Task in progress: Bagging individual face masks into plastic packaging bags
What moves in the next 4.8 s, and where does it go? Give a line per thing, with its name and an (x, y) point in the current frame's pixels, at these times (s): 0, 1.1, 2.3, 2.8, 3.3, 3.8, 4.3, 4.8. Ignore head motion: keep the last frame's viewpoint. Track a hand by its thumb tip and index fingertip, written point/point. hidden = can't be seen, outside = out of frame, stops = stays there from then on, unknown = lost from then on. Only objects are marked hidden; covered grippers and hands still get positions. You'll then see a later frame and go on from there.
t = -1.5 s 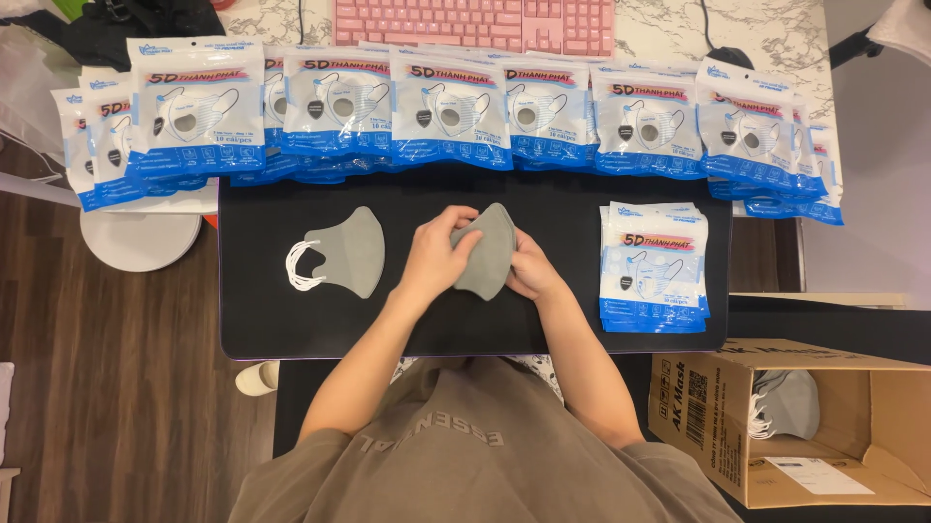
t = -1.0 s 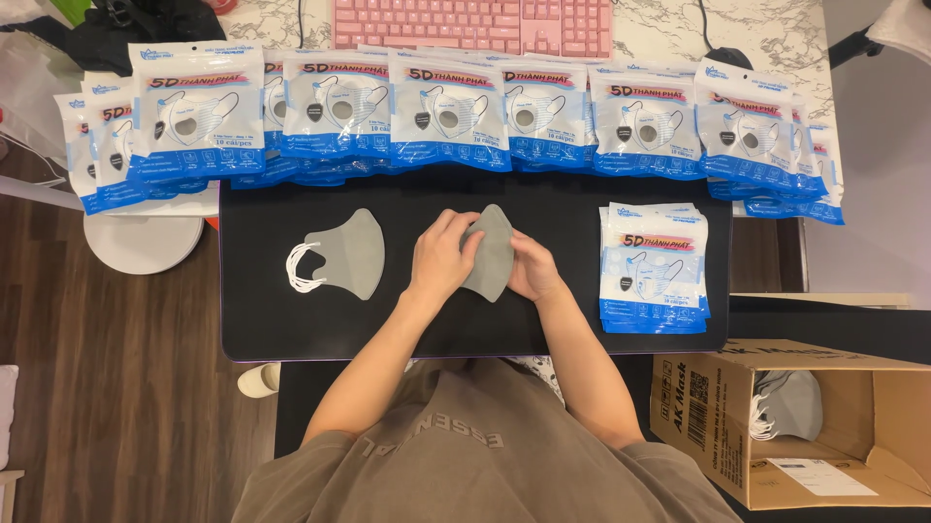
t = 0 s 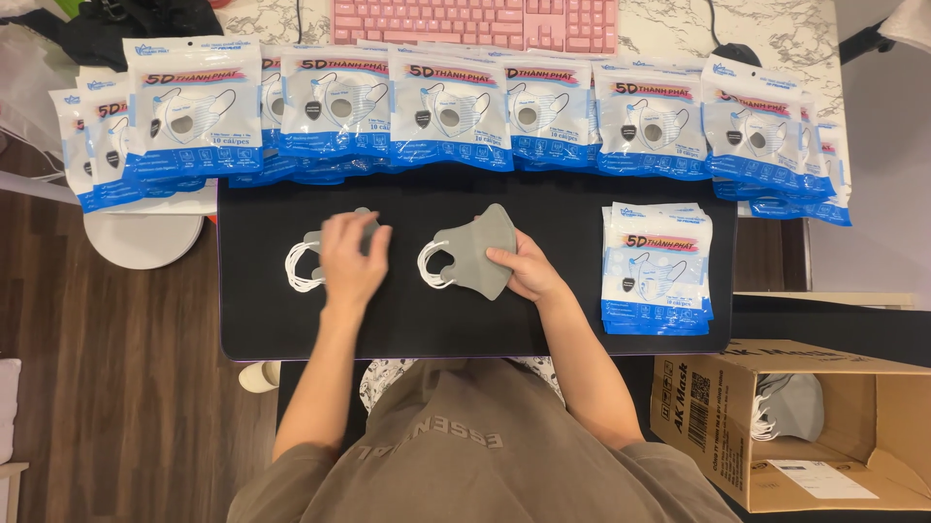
single grey face mask: (354, 247) (354, 247) (354, 247) (356, 252) (354, 252) (356, 253) (302, 248) (469, 272)
left hand: (383, 226)/(376, 218) (350, 227)/(342, 218) (346, 230)/(341, 220) (345, 229)/(337, 228) (340, 225)/(337, 230) (334, 229)/(335, 223) (266, 243)/(267, 236) (459, 249)/(463, 236)

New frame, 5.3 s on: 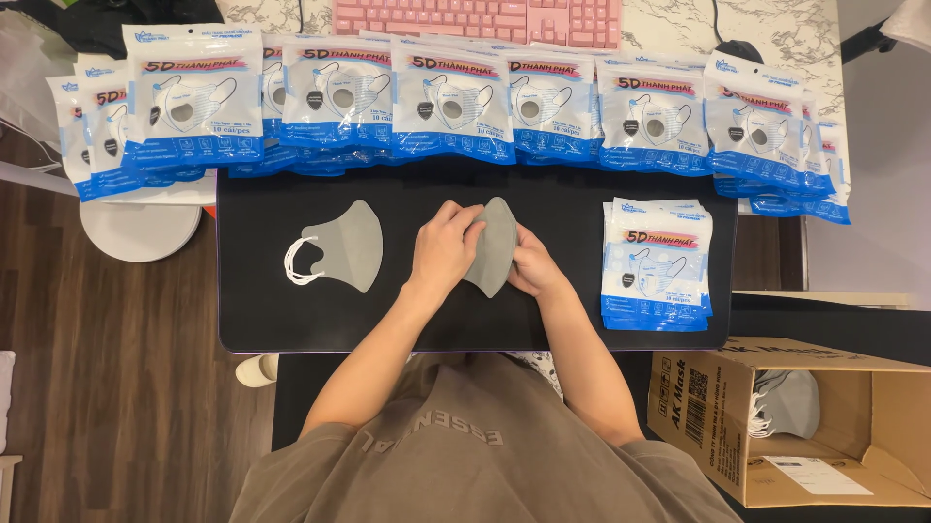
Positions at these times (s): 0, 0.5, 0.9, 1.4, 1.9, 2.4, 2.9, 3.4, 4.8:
stack of grey face masks: (492, 250) (490, 248) (455, 248) (474, 246) (476, 247) (478, 248) (491, 260) (506, 274) (490, 288)
blue and white plastic mask bag: (656, 263) (656, 263) (656, 263) (656, 263) (656, 263) (658, 255) (488, 289) (437, 253) (413, 267)
left hand: (480, 220)/(479, 211) (477, 221)/(477, 212) (526, 226)/(529, 206) (631, 261)/(613, 200) (618, 257)/(614, 197) (630, 254)/(624, 188) (456, 256)/(472, 260) (474, 259)/(464, 245) (457, 284)/(462, 276)
right hand: (490, 246)/(484, 225) (488, 249)/(480, 222) (484, 249)/(482, 225) (481, 245)/(480, 221) (484, 244)/(482, 219) (484, 246)/(484, 219) (490, 266)/(488, 241) (492, 273)/(491, 254) (480, 293)/(485, 281)

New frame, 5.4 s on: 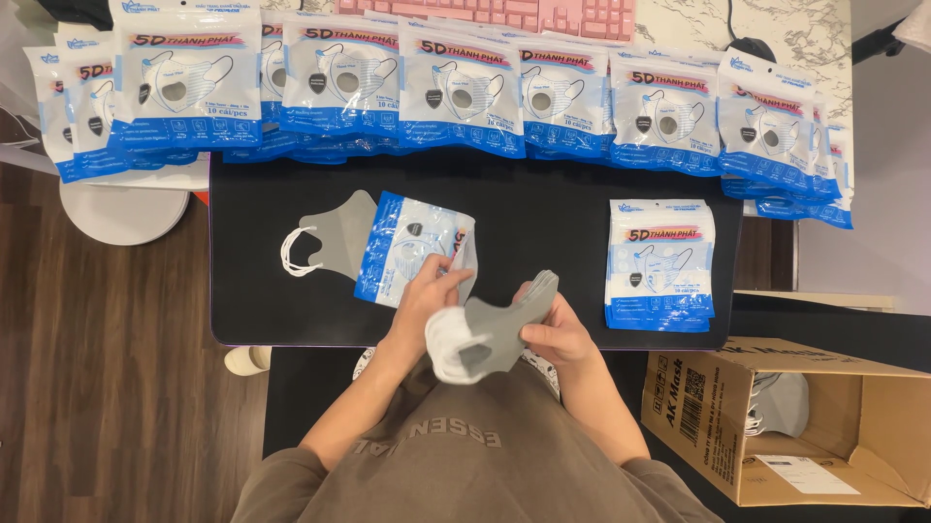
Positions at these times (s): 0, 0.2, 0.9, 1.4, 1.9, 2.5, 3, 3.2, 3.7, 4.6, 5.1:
stack of grey face masks: (499, 325) (485, 303) (493, 289) (504, 294) (508, 300) hidden hidden hidden hidden hidden hidden
blue and white plastic mask bag: (416, 254) (427, 255) (437, 254) (442, 258) (452, 261) (489, 260) (480, 258) (484, 268) (483, 276) (476, 266) (481, 286)
left hand: (452, 288)/(468, 278) (467, 306)/(469, 283) (478, 301)/(483, 264) (482, 302)/(489, 260) (491, 303)/(497, 268) (511, 327)/(518, 292) (490, 323)/(505, 291) (506, 332)/(524, 299) (505, 339)/(522, 307) (451, 291)/(465, 277) (439, 279)/(440, 263)
right hand: (519, 334)/(517, 313) (499, 308)/(491, 289) (492, 293)/(499, 302) (484, 288)/(496, 282) (489, 288)/(502, 307) (492, 285)/(498, 292) (481, 294)/(483, 285) (462, 293)/(466, 283) (468, 290)/(473, 275) (533, 289)/(530, 277) (549, 286)/(551, 288)

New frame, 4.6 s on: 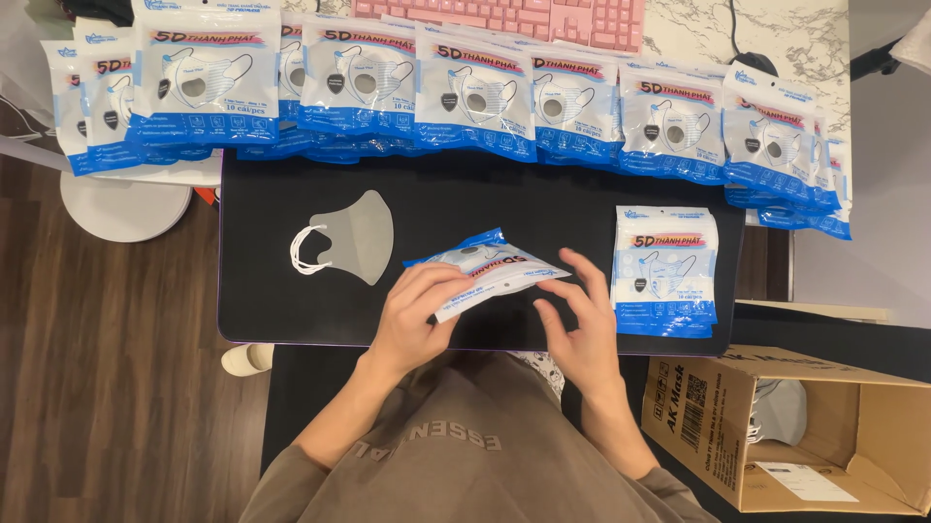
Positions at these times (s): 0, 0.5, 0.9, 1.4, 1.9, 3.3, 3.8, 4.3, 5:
blue and white plastic mask bag: (487, 273) (491, 292) (496, 293) (496, 295) (498, 296) (493, 304) stops
left hand: (462, 296)/(476, 284) (451, 284)/(452, 269) (438, 276)/(442, 269) (437, 285)/(439, 288) (439, 286)/(440, 294) (458, 298)/(455, 304) (462, 303)/(459, 310) (460, 301)/(465, 311) (456, 298)/(460, 307)
right hand: (542, 296)/(539, 284) (558, 294)/(560, 295) (559, 291)/(584, 282) (565, 302)/(590, 294) (560, 296)/(575, 291) (531, 310)/(529, 306) (531, 305)/(530, 314) (520, 313)/(520, 313) (517, 305)/(519, 306)

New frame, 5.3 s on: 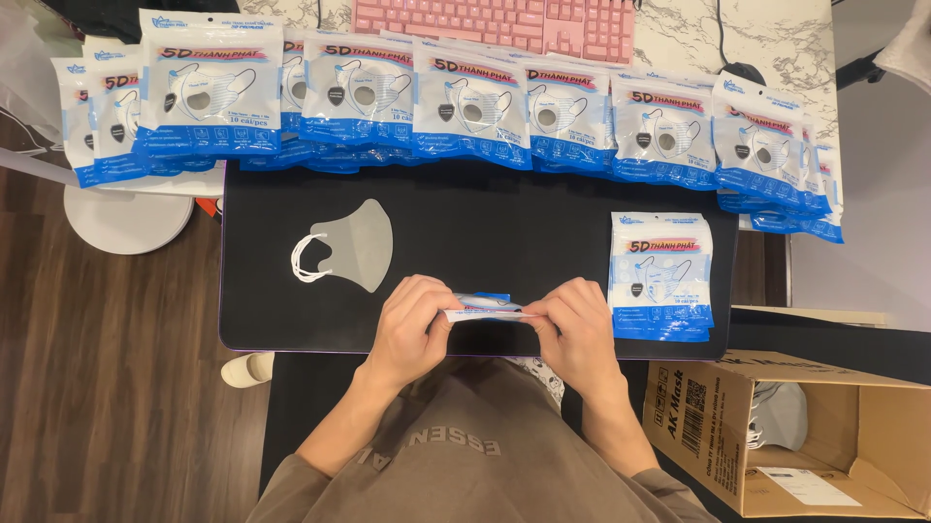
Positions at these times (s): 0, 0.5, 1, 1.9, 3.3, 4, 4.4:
left hand: (455, 305)/(459, 312) (462, 306)/(470, 316) (464, 306)/(472, 316) (471, 313)/(480, 321) (479, 318)/(479, 332) (450, 300)/(453, 304) (465, 315)/(463, 296)
right hand: (522, 309)/(525, 313) (508, 313)/(510, 314) (505, 314)/(508, 313) (495, 318)/(494, 320) (501, 318)/(490, 329) (537, 304)/(539, 309) (548, 314)/(553, 307)

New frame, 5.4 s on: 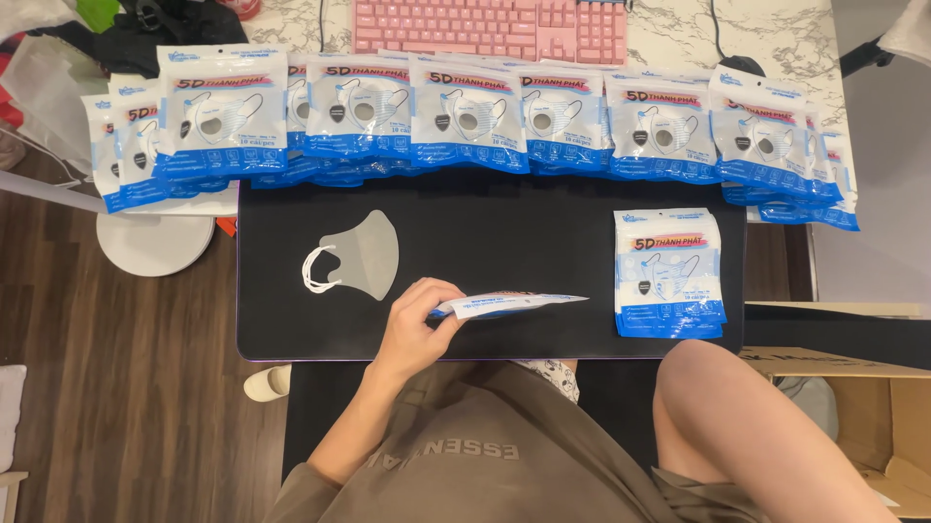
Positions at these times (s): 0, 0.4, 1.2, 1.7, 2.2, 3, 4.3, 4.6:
blue and white plastic mask bag: (506, 304) (480, 287) (540, 280) (516, 290) (745, 123) (726, 133) stops
left hand: (468, 308)/(464, 307) (455, 302)/(443, 297) (489, 324)/(459, 279) (507, 320)/(493, 301) (491, 311)/(480, 288) (496, 306)/(485, 285) stops
right hand: outside (538, 362)/(546, 335) (533, 322)/(535, 299) (546, 332)/(553, 304) (767, 150)/(808, 143) (883, 394)/(860, 408) (796, 402)/(824, 423) (780, 437)/(805, 418)

